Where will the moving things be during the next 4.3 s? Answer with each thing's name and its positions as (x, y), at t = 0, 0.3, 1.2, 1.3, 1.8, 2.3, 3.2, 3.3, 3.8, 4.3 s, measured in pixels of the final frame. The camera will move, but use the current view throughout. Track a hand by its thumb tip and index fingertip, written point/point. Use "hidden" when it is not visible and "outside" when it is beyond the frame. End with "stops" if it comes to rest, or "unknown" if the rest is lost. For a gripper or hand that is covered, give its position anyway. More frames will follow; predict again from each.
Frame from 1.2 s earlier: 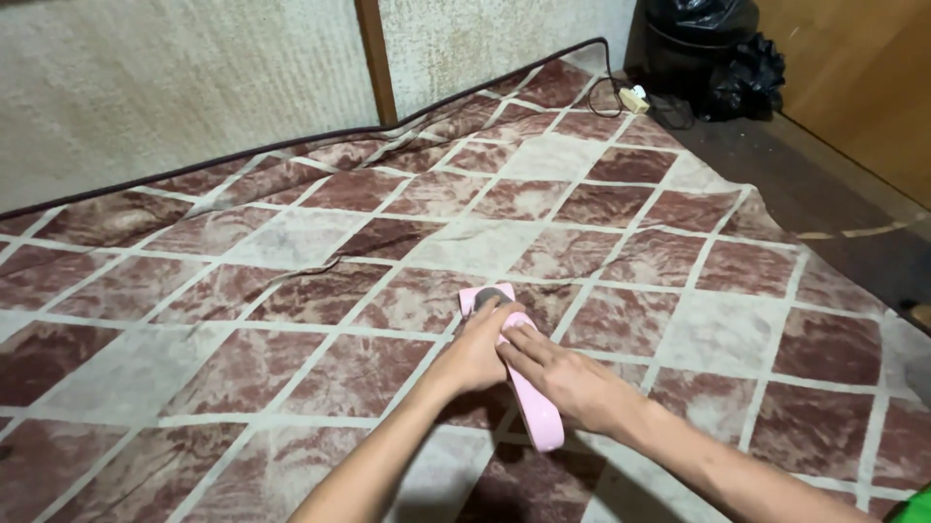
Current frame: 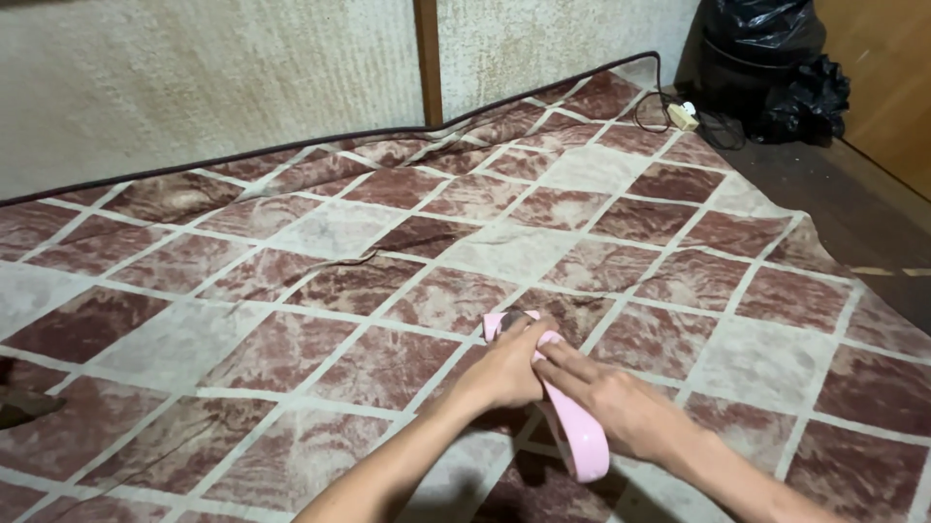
pink handheld vacuum cleaner: (554, 382) (552, 369) (544, 383) (543, 393) (535, 382) (549, 360) (558, 353) (572, 375) (584, 352) (559, 333)
left hand: (548, 379)/(552, 319) (550, 370)/(546, 307) (547, 389)/(545, 329) (545, 400)/(541, 336) (537, 388)/(536, 324) (548, 361)/(548, 306) (558, 364)/(563, 308) (561, 380)/(576, 325) (577, 364)/(589, 307) (550, 350)/(556, 288)
right hand: (572, 408)/(536, 354) (563, 391)/(533, 342) (573, 409)/(529, 366) (573, 418)/(528, 378) (563, 406)/(522, 370) (573, 376)/(529, 338) (586, 382)/(547, 337) (601, 406)/(561, 358) (612, 389)/(574, 340) (601, 360)/(556, 331)

